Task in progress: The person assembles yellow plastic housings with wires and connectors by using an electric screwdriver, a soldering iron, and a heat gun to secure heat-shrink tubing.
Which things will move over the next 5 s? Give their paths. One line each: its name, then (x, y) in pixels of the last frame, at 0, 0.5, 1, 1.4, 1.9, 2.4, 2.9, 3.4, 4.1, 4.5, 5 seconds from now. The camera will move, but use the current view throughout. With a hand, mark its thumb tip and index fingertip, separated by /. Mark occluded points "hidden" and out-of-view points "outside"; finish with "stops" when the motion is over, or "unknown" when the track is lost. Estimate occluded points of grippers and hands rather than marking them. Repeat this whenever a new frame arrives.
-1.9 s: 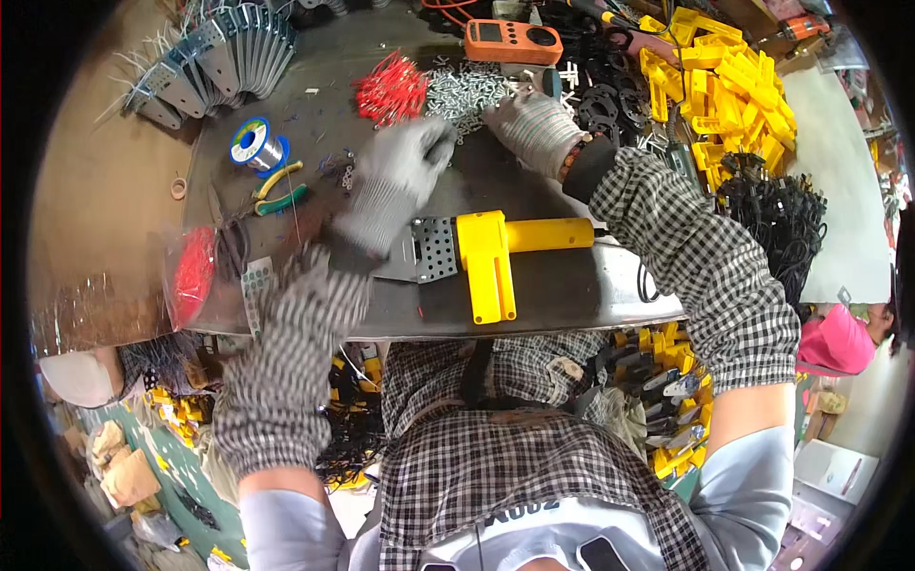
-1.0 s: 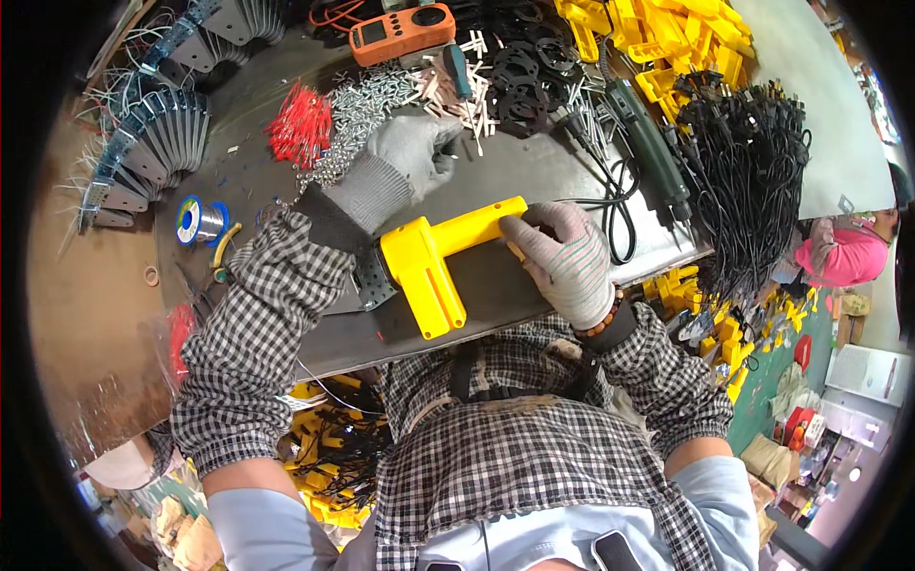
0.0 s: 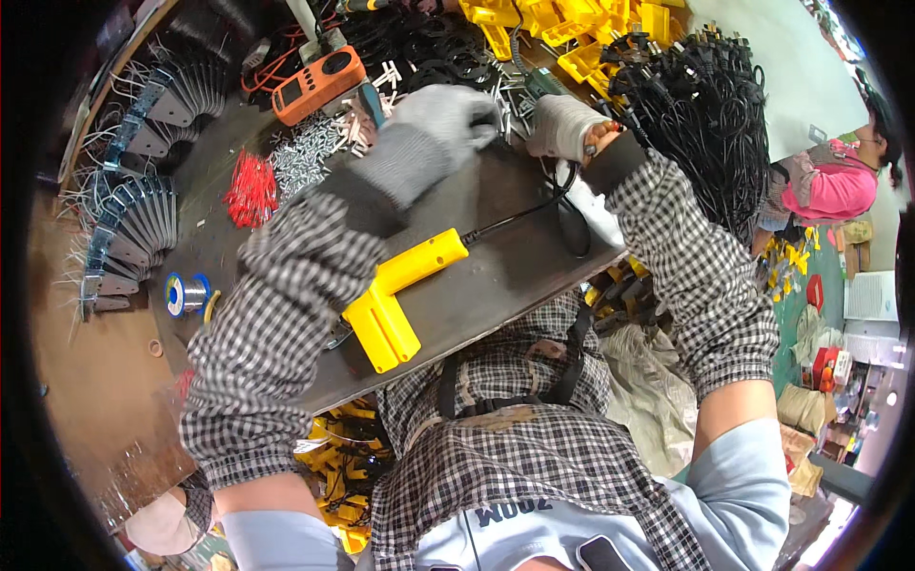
yellow pipe-welding tool with metal plate and cord: (375, 303) (375, 303) (375, 303) (361, 311) (376, 312) (385, 314) (398, 311) (403, 305) (405, 308) (401, 327) (414, 322)
dark green electric screwdriver: (550, 94) (550, 94) (550, 94) (550, 94) (550, 94) (550, 94) (552, 99) (553, 104) (558, 142) (474, 152) (497, 125)
left hand: (487, 132)/(487, 121) (531, 146)/(528, 141) (378, 237)/(390, 216) (385, 243)/(389, 222) (396, 237)/(393, 209) (414, 237)/(402, 198) (426, 243)/(415, 207) (428, 245)/(419, 206) (437, 249)/(424, 217) (430, 257)/(414, 247) (437, 262)/(414, 255)
right hand: (532, 147)/(548, 134) (558, 211)/(554, 187) (412, 294)/(403, 278) (410, 263)/(411, 251) (417, 263)/(418, 250) (457, 250)/(451, 228) (496, 146)/(494, 119) (571, 103)/(574, 95) (493, 145)/(502, 76) (415, 191)/(381, 169) (499, 130)/(429, 148)

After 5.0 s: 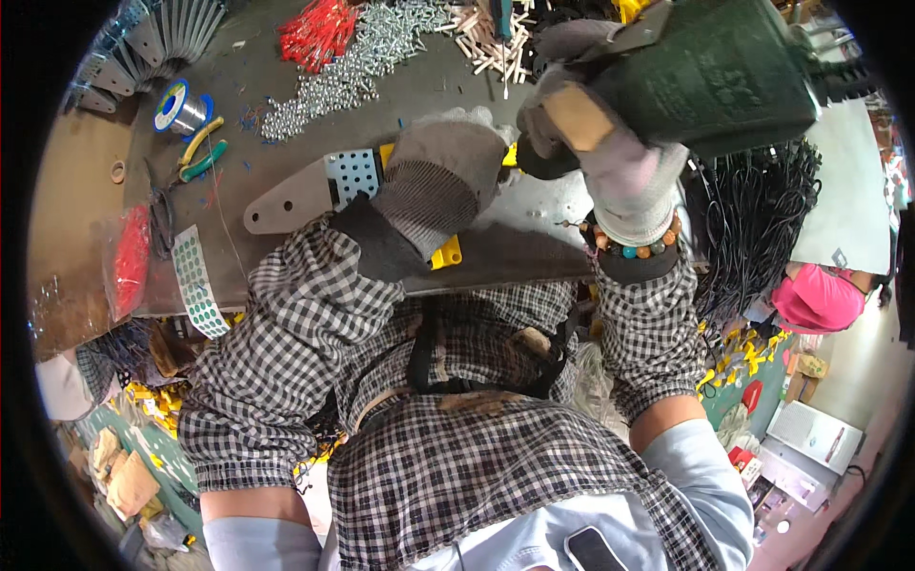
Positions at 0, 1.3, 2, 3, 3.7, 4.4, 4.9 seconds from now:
yellow pipe-welding tool with metal plate and cord: (446, 240) (391, 194) (390, 175) (461, 234) (465, 228) (440, 187) (441, 203)
dark green electric screwdriver: (679, 89) (677, 52) (755, 207) (603, 274) (557, 295) (697, 239) (412, 27)
left hand: (485, 190)/(460, 173) (503, 201)/(482, 157) (487, 169)/(488, 136) (485, 171)/(478, 140) (494, 172)/(480, 138) (517, 207)/(510, 179) (521, 243)/(534, 221)
right hand: (678, 93)/(590, 67) (669, 81)/outside (493, 190)/(504, 53) (494, 355)/(506, 236) (455, 394)/(409, 303) outside/(770, 404) (364, 19)/(360, 44)

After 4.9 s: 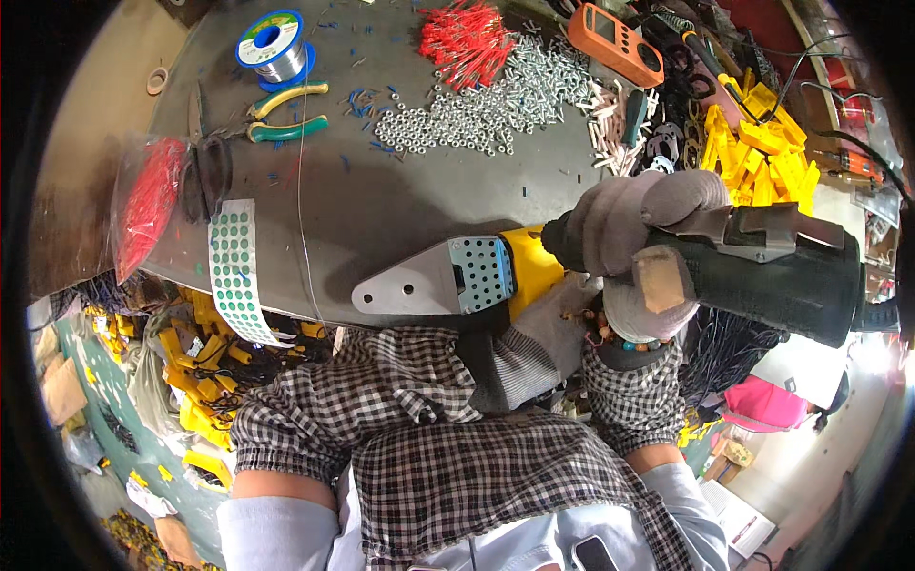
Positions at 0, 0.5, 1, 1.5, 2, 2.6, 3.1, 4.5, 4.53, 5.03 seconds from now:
yellow pipe-welding tool with metal plate and cord: (529, 264) (550, 249) (514, 254) (508, 254) (515, 253) (515, 253) (515, 253) (510, 250) stops
dark green electric screwdriver: (708, 264) (782, 288) (688, 228) (662, 218) (664, 225) (672, 233) (672, 234) (676, 247) stops
left hand: (584, 321)/(598, 307) (571, 334)/(594, 314) (461, 231)/(461, 211) (450, 227)/(438, 213) (487, 153)/(496, 142) (492, 120)/(498, 118) (485, 153)/(488, 149) (475, 240)/(472, 232) (474, 240)/(472, 232) (474, 239)/(480, 224)
right hand: (691, 232)/(648, 207) (796, 351)/(799, 213) (733, 213)/(716, 197) (700, 194)/(683, 189) (701, 202)/(686, 193) (708, 212)/(692, 202) (708, 212)/(692, 203) (713, 234)/(698, 216) stops

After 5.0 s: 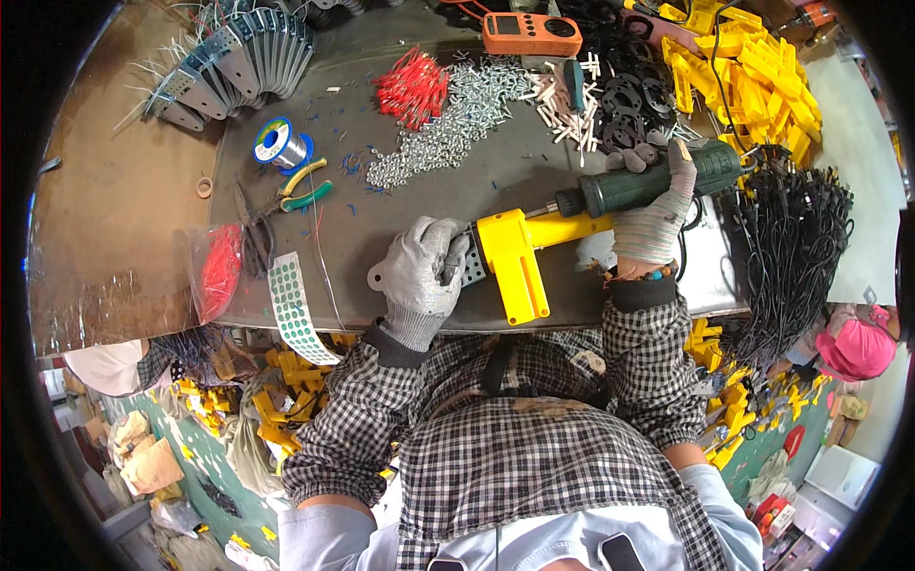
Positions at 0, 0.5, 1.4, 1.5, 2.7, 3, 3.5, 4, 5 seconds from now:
dark green electric screwdriver: (650, 181) (650, 179) (652, 183) (650, 184) (682, 204) (668, 204) (654, 206) stops
left hand: (458, 242)/(457, 227) (456, 241)/(455, 228) (495, 263)/(467, 237) (494, 264)/(467, 237) (389, 180)/(388, 177) (390, 181)/(391, 177) (454, 266)/(451, 262) (466, 268)/(455, 262) (461, 270)/(452, 264)
right hand: (680, 147)/(660, 143) (677, 145)/(661, 143) (676, 146)/(663, 150) (675, 146)/(663, 151) (717, 179)/(696, 166) (702, 175)/(680, 167) (687, 174)/(664, 167) (692, 181)/(670, 173) (684, 177)/(662, 166)

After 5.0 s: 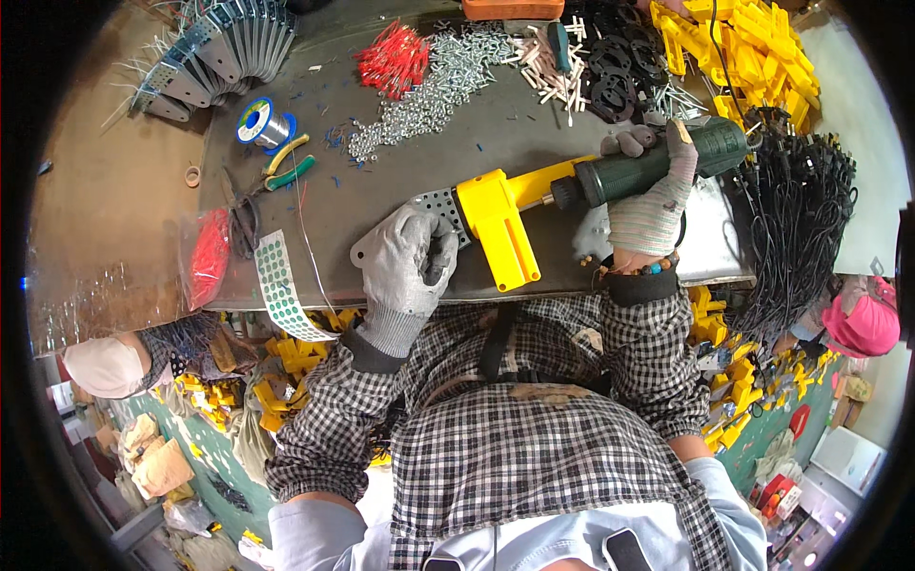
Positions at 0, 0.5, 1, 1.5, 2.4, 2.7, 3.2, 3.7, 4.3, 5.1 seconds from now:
yellow pipe-welding tool with metal plate and cord: (488, 210) (488, 210) (487, 211) (483, 213) (451, 217) (416, 180) (405, 155) (405, 155) (405, 155) (424, 148)
dark green electric screwdriver: (650, 166) (654, 168) (651, 169) (663, 175) (708, 161) stops
sheet of green dot stickers: (282, 288) (282, 288) (282, 288) (282, 288) (282, 288) (282, 288) (282, 288) (310, 305) (298, 283) (285, 289)
left hand: (449, 240)/(439, 234) (451, 242)/(443, 238) (462, 251)/(444, 232) (447, 253)/(454, 226) (402, 258)/(376, 202) (376, 231)/(368, 206) (251, 308)/(232, 301) (331, 367)/(330, 349) (316, 360)/(311, 345) (452, 244)/(434, 220)
right hand: (681, 130)/(656, 121) (689, 137)/(664, 132) (686, 138)/(659, 133) (688, 145)/(661, 145) (663, 120)/(654, 112) (606, 22)/(622, 16) outside (352, 163)/(354, 149) (299, 338)/(294, 328) (442, 111)/(433, 97)

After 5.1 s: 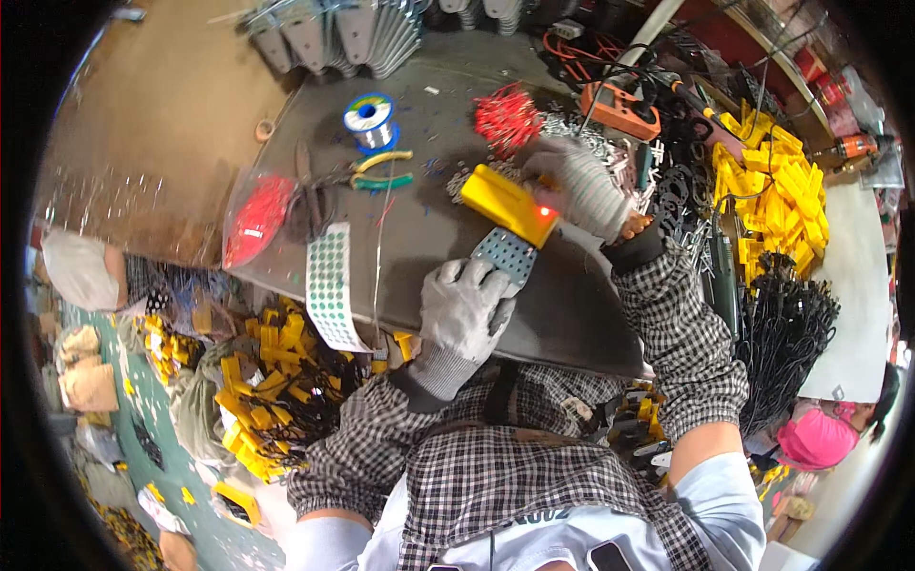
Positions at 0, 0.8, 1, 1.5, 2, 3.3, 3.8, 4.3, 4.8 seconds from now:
yellow pipe-welding tool with metal plate and cord: (515, 214) (436, 240) (227, 399) hidden hidden hidden hidden hidden hidden
metal heating plate with wires: hidden hidden hidden hidden (477, 138) (623, 309) (594, 311) (632, 310) hidden
black gasket ring: hidden hidden hidden hidden (697, 275) (651, 317) hidden hidden hidden
left hand: (511, 305)/(505, 280) (420, 281)/(417, 227) (253, 433)/(250, 403) (302, 127)/(293, 103) (477, 121)/(480, 131) (622, 308)/(618, 270) (598, 323)/(615, 274) (686, 262)/(711, 227) (781, 227)/(793, 195)
right hand: (537, 188)/(533, 171) (573, 111)/(567, 89) (395, 358)/(379, 338) (419, 425)/(398, 397) (680, 265)/(682, 261) (649, 326)/(657, 324) (652, 307)/(650, 286) (666, 256)/(672, 255) (644, 241)/(654, 213)

